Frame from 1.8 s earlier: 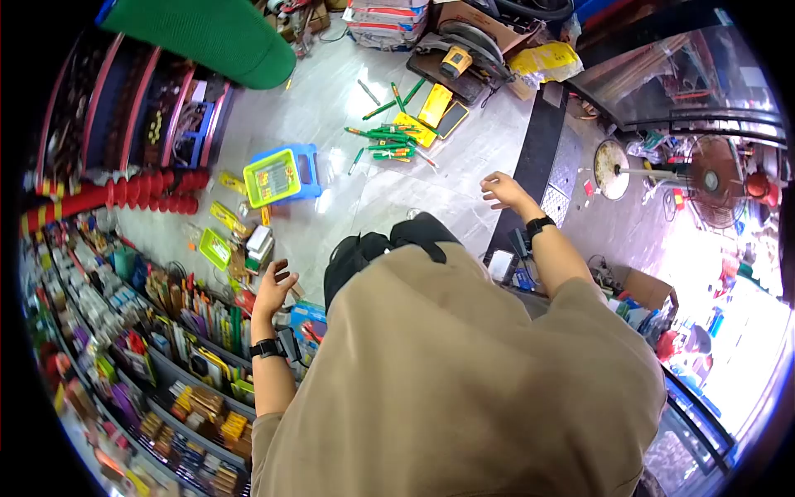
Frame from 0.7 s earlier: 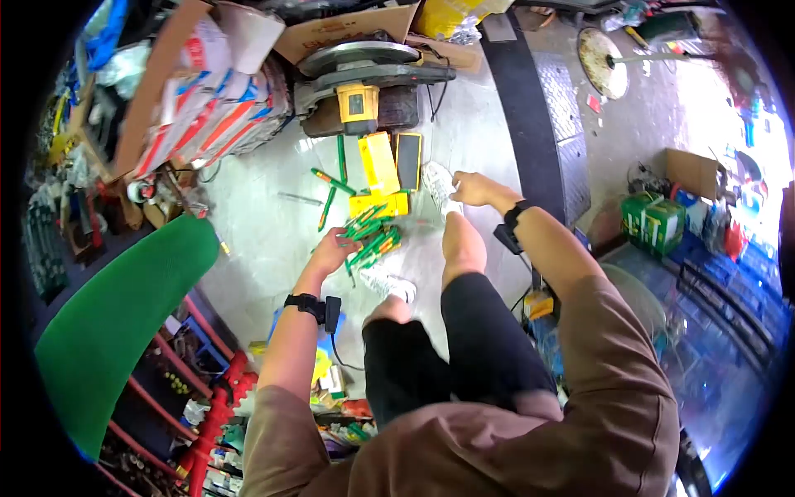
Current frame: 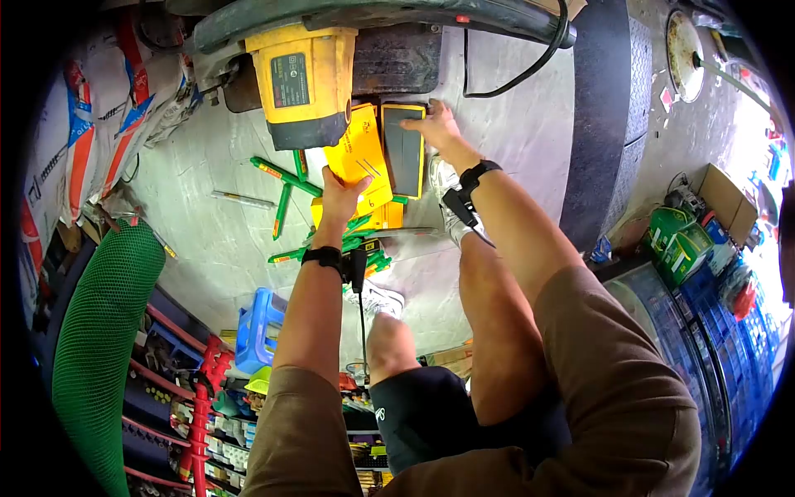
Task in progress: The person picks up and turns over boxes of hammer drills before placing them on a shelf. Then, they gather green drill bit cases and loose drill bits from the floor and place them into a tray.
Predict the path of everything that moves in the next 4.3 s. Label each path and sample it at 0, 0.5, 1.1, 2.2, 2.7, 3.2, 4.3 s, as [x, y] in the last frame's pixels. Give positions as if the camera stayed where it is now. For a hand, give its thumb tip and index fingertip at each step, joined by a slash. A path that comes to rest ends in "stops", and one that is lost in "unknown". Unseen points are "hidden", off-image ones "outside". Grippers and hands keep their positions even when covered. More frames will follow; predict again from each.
yellow hammer drill box: [360, 157] [364, 159] [382, 153] [301, 494] hidden hidden hidden
dark gray drill box with yellow trim: [404, 150] [410, 163] [415, 172] outside hidden hidden hidden
left hand: [369, 173]/[348, 163] [363, 172]/[345, 164] [390, 182]/[376, 159] outside/[283, 496] unknown
right hand: [402, 122]/[428, 97] [409, 156]/[422, 136] [413, 169]/[421, 142] unknown

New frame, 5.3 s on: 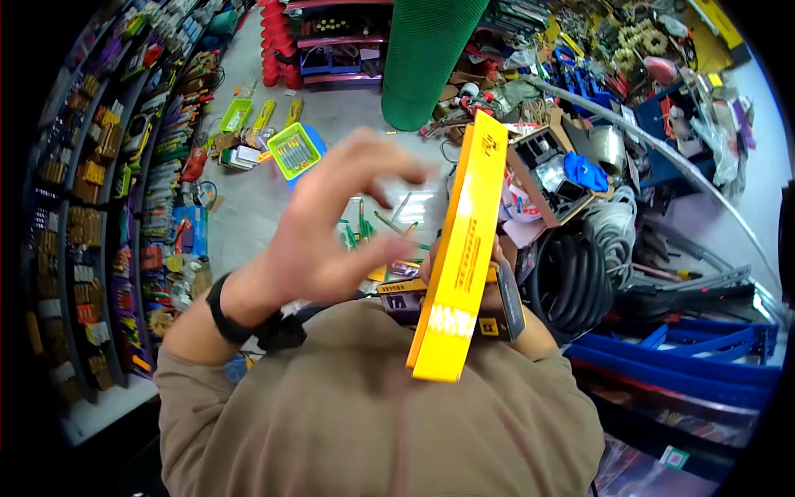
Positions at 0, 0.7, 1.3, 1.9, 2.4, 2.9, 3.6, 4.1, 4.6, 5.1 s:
yellow hammer drill box: [461, 246] [469, 312] [446, 307] [382, 263] [270, 251] [157, 266] [101, 293] [78, 267] [98, 162] [127, 150]
dark gray drill box with yellow trim: [494, 302] [507, 343] [502, 352] [474, 297] [379, 314] [206, 330] [112, 316] [85, 265] [104, 140] [123, 135]
left hand: [412, 252]/[420, 164] [505, 198]/[501, 167] [471, 198]/[478, 167] [372, 248]/[375, 223] [276, 262]/[228, 208] [148, 271]/[111, 249] [92, 307]/[77, 296] [74, 282]/[55, 275] [96, 167]/[79, 163] [120, 159]/[116, 160]
right hand: [490, 231]/[426, 221] [513, 301]/[433, 267] [491, 305]/[427, 283] [422, 209]/[371, 222] [306, 187]/[295, 263] [153, 233]/[161, 294] [82, 276]/[93, 307] [63, 242]/[76, 270] [91, 130]/[90, 155] [118, 133]/[125, 149]

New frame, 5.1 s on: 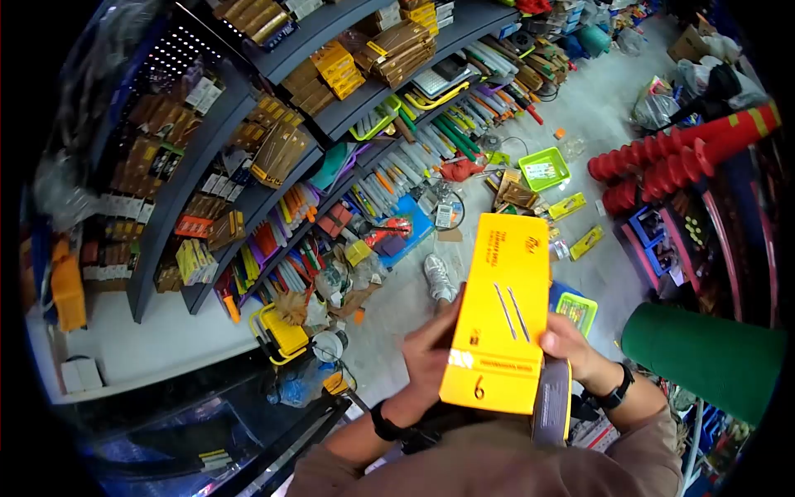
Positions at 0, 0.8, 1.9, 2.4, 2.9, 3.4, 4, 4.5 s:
yellow hammer drill box: [499, 313] [369, 77] [336, 61] stops
dark gray drill box with yellow trim: [553, 400] [411, 114] [378, 96] [475, 17] [380, 82] [212, 283] [231, 345] [343, 333]
left hand: [480, 336]/[460, 293] [355, 106]/[349, 98] [339, 68]/[334, 82] [399, 29]/[410, 47] [304, 125]/[301, 114] [144, 390]/[128, 315] [148, 436]/[137, 383] [177, 420]/[266, 312]
right hand: [541, 334]/[504, 321] [384, 71]/[380, 87] [374, 48]/[373, 61] outside [461, 76]/outside [303, 103]/[265, 159] [339, 178]/[278, 214] [507, 167]/[416, 185]

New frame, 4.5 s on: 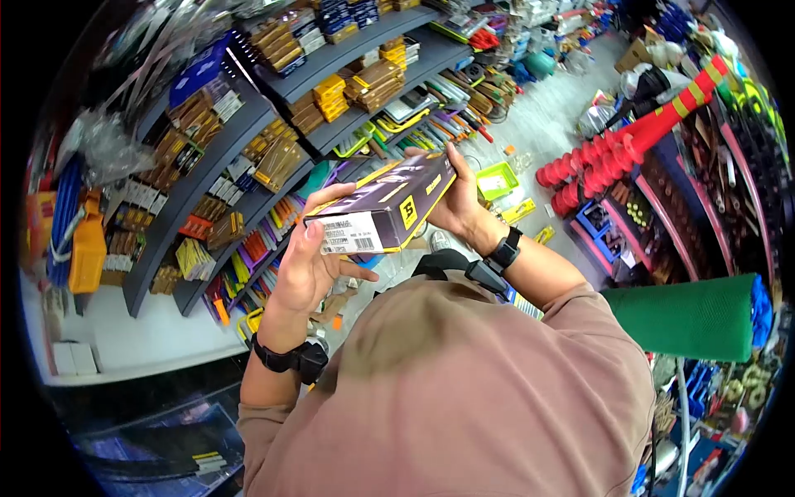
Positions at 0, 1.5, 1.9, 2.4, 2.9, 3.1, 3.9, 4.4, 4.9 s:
dark gray drill box with yellow trim: [383, 203] [441, 163] [440, 150] [432, 127] [441, 91] [427, 81] [415, 68] [491, 153] [487, 260]
left hand: [312, 209]/[353, 182] [467, 136]/[464, 121] [467, 122]/[463, 108] [450, 108]/[443, 89] [385, 89]/[375, 71] [383, 91]/[375, 72] [390, 87]/[380, 69] [395, 94]/[393, 76] [405, 195]/[405, 193]
right hand: [451, 137]/[410, 148] [476, 125]/[473, 115] [473, 114]/[471, 103] [466, 99]/[464, 83] [463, 77]/[464, 65] [455, 71]/[455, 62] [442, 61]/[455, 67] [514, 137]/[523, 140] [498, 237]/[513, 242]

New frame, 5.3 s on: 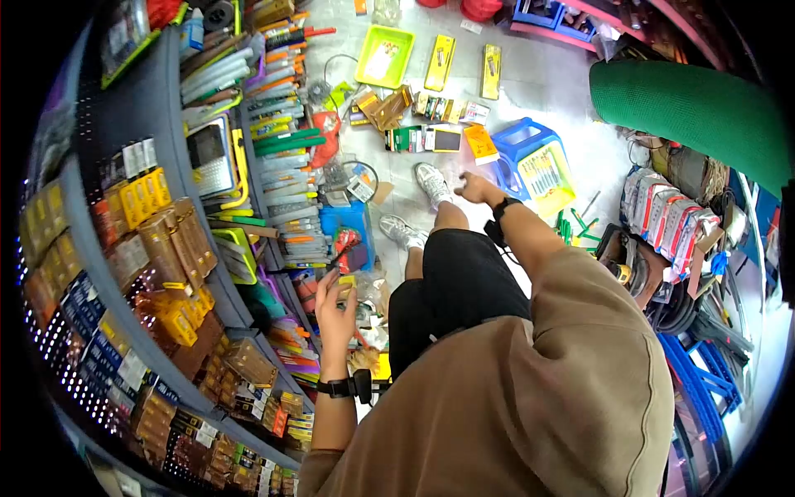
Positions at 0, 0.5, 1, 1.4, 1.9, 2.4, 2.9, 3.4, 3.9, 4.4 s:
dark gray drill box with yellow trim: hidden hidden [585, 261] [585, 261] [585, 261] [585, 261] [585, 259] [580, 264] [579, 270] [572, 282]
bundle of green drill bit cases: hidden hidden [551, 250] [551, 250] [551, 250] [551, 250] [549, 250] [552, 228] [553, 203] [553, 203]
black and brown drill boxes stacked together: hidden hidden hidden hidden hidden hidden [579, 258] [579, 258] [569, 255] [558, 260]
left hand: [353, 288]/[348, 283] [322, 331]/[314, 332] [490, 385]/[491, 379] [547, 398]/[551, 393] [574, 366]/[579, 359] [592, 306]/[598, 300] [552, 249]/[562, 251] [559, 233]/[566, 230] [550, 240]/[559, 225] [547, 251]/[541, 237]
right hand: [453, 188]/[463, 172] [550, 274]/[552, 274] [528, 388]/[524, 387] [515, 406]/[513, 404] [556, 393]/[555, 390] [599, 354]/[601, 351] [585, 263]/[589, 253] [580, 266]/[585, 259] [578, 272]/[581, 266] [568, 284]/[570, 278]

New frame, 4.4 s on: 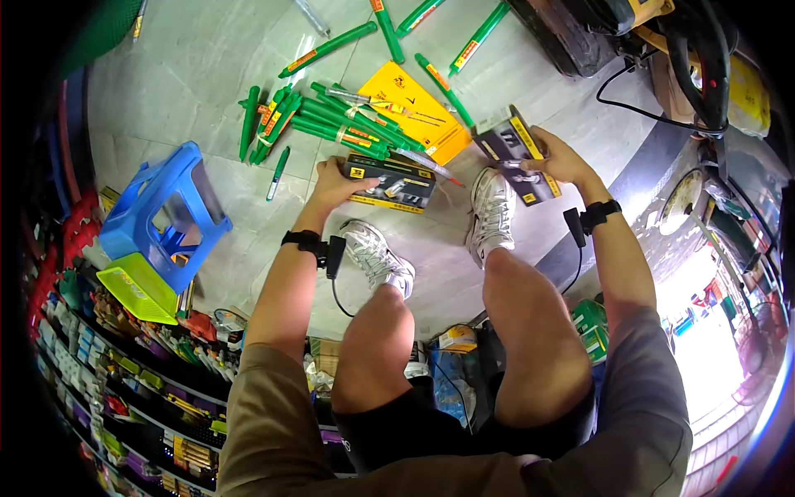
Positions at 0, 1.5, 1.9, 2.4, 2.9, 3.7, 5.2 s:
dark gray drill box with yellow trim: [517, 155] [428, 149] [428, 149] [428, 149] [428, 149] hidden hidden
black and brown drill boxes stacked together: [389, 184] outside hidden hidden hidden outside outside
left hand: [371, 180]/[346, 164] [353, 469]/[324, 413] unknown
right hand: [522, 162]/[522, 135] outside unknown

